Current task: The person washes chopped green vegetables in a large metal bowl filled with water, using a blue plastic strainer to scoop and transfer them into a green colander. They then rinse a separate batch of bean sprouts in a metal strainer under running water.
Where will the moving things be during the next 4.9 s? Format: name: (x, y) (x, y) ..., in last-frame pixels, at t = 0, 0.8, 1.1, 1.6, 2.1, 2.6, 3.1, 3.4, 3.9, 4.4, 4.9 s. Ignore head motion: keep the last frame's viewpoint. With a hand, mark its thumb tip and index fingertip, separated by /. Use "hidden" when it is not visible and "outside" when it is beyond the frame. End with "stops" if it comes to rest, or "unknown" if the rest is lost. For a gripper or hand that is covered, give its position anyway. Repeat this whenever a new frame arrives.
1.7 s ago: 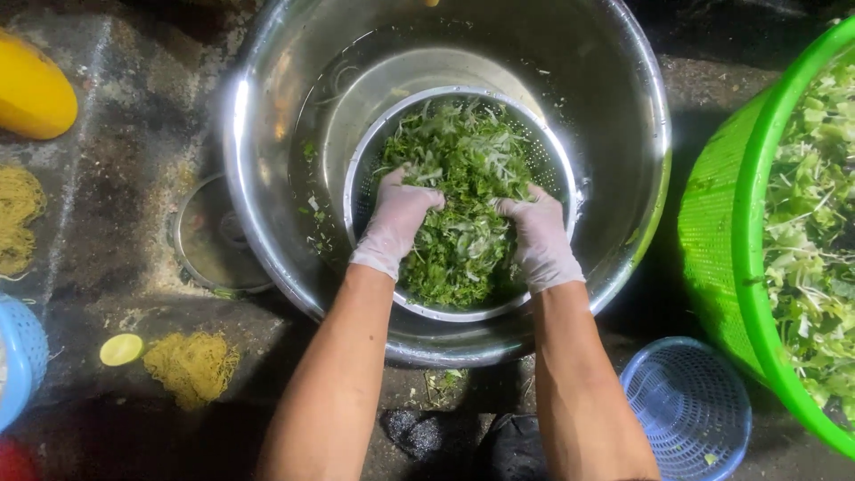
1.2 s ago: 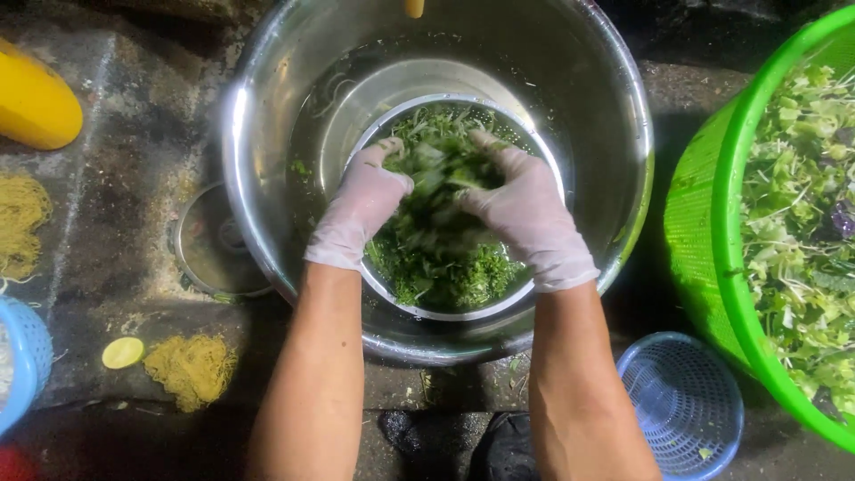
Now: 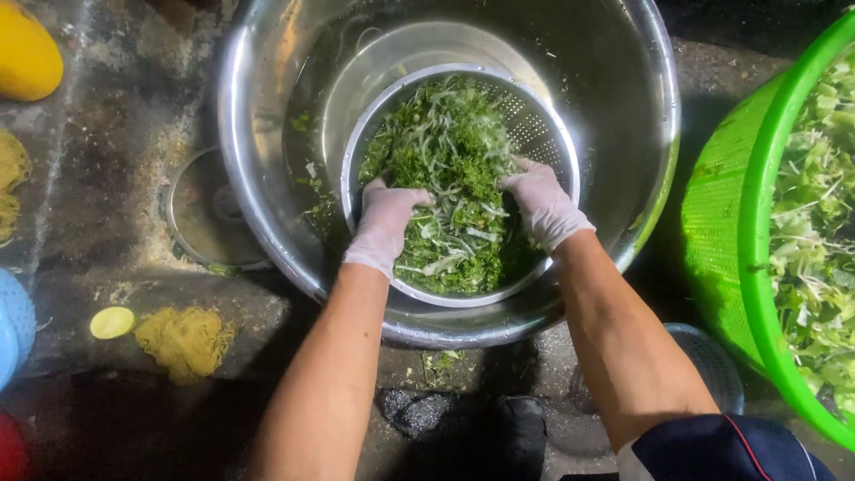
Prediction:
chopped green herbs and sliced onion: (448, 184) (455, 184) (460, 168) (467, 162) (460, 143) (456, 166) (455, 184) (451, 194) stops
left hand: (436, 198)/(387, 184) (434, 196)/(407, 223) (445, 193)/(424, 208) (454, 184)/(421, 154) (446, 177)/(419, 114) (419, 206)/(412, 194) (421, 177)/(419, 154) (442, 178)/(396, 151) (469, 174)/(428, 148) (448, 163)/(415, 131) (414, 201)/(420, 165)
right hand: (483, 182)/(500, 167) (490, 186)/(522, 195) (484, 213)/(516, 193) (523, 197)/(548, 154) (480, 153)/(509, 125) (475, 185)/(503, 167) (488, 199)/(510, 164) (473, 182)/(516, 163) (472, 176)/(502, 138) (490, 178)/(509, 139) (491, 172)/(502, 178)

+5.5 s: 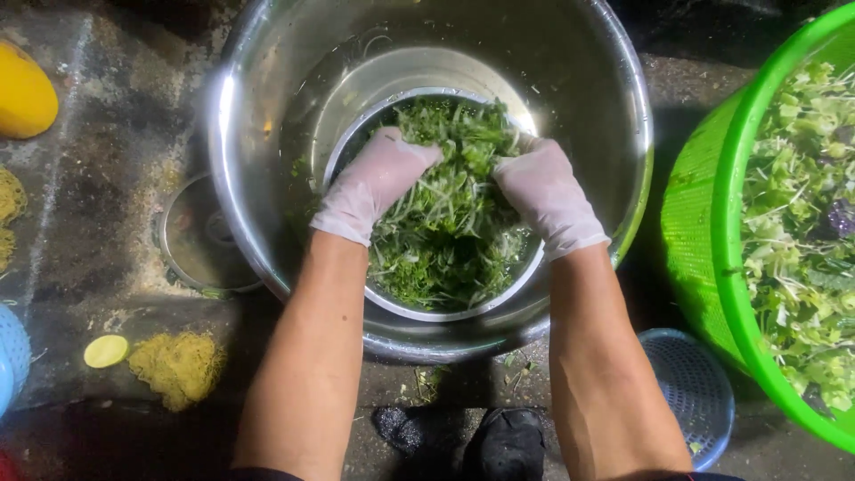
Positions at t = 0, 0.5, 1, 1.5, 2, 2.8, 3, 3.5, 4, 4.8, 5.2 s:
chopped green herbs and sliced onion: (444, 196) (434, 197) (438, 191) (440, 180) (444, 186) (434, 201) (433, 204) (434, 206) (436, 196) (437, 205) (427, 205)
left hand: (431, 153)/(414, 144) (432, 209)/(379, 191) (431, 230)/(399, 205) (426, 196)/(412, 171) (443, 159)/(447, 111) (412, 175)/(382, 145) (430, 176)/(372, 162) (403, 204)/(395, 173) (446, 153)/(404, 130) (418, 178)/(407, 146) (401, 213)/(382, 161)
right hand: (487, 170)/(500, 150) (468, 201)/(492, 185) (479, 216)/(501, 197) (493, 191)/(508, 153) (455, 244)/(474, 163) (468, 212)/(494, 183) (443, 197)/(486, 181) (476, 206)/(488, 174) (471, 194)/(481, 131) (452, 168)/(463, 122) (471, 269)/(427, 178)

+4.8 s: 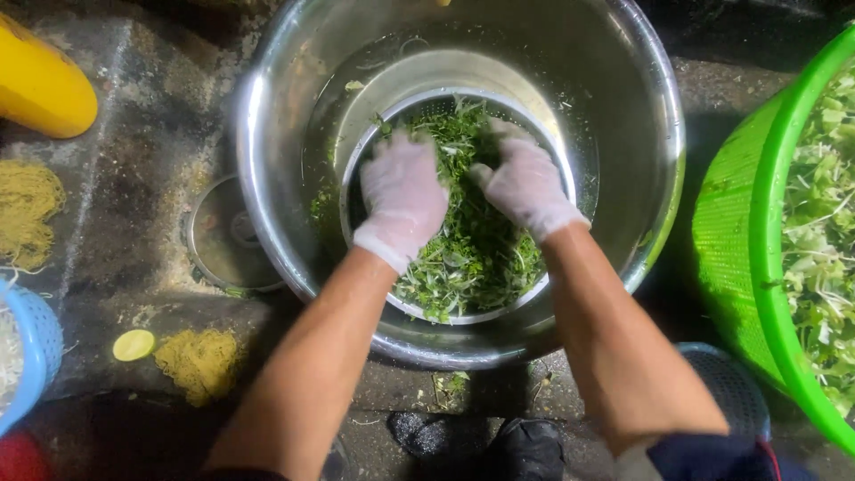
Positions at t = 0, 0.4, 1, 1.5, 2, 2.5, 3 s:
chopped green herbs and sliced onion: (457, 211) (446, 211) (442, 199) (447, 203) (445, 217) (440, 215) (445, 207)
left hand: (438, 185)/(427, 152) (420, 219)/(402, 167) (442, 296)/(454, 219) (424, 243)/(433, 174) (429, 182)/(427, 162) (406, 224)/(396, 164) (364, 175)/(333, 152)
right hand: (473, 175)/(485, 129) (490, 277)/(447, 184) (497, 274)/(470, 181) (491, 244)/(474, 150) (492, 236)/(460, 170) (495, 224)/(472, 177) (555, 180)/(542, 172)

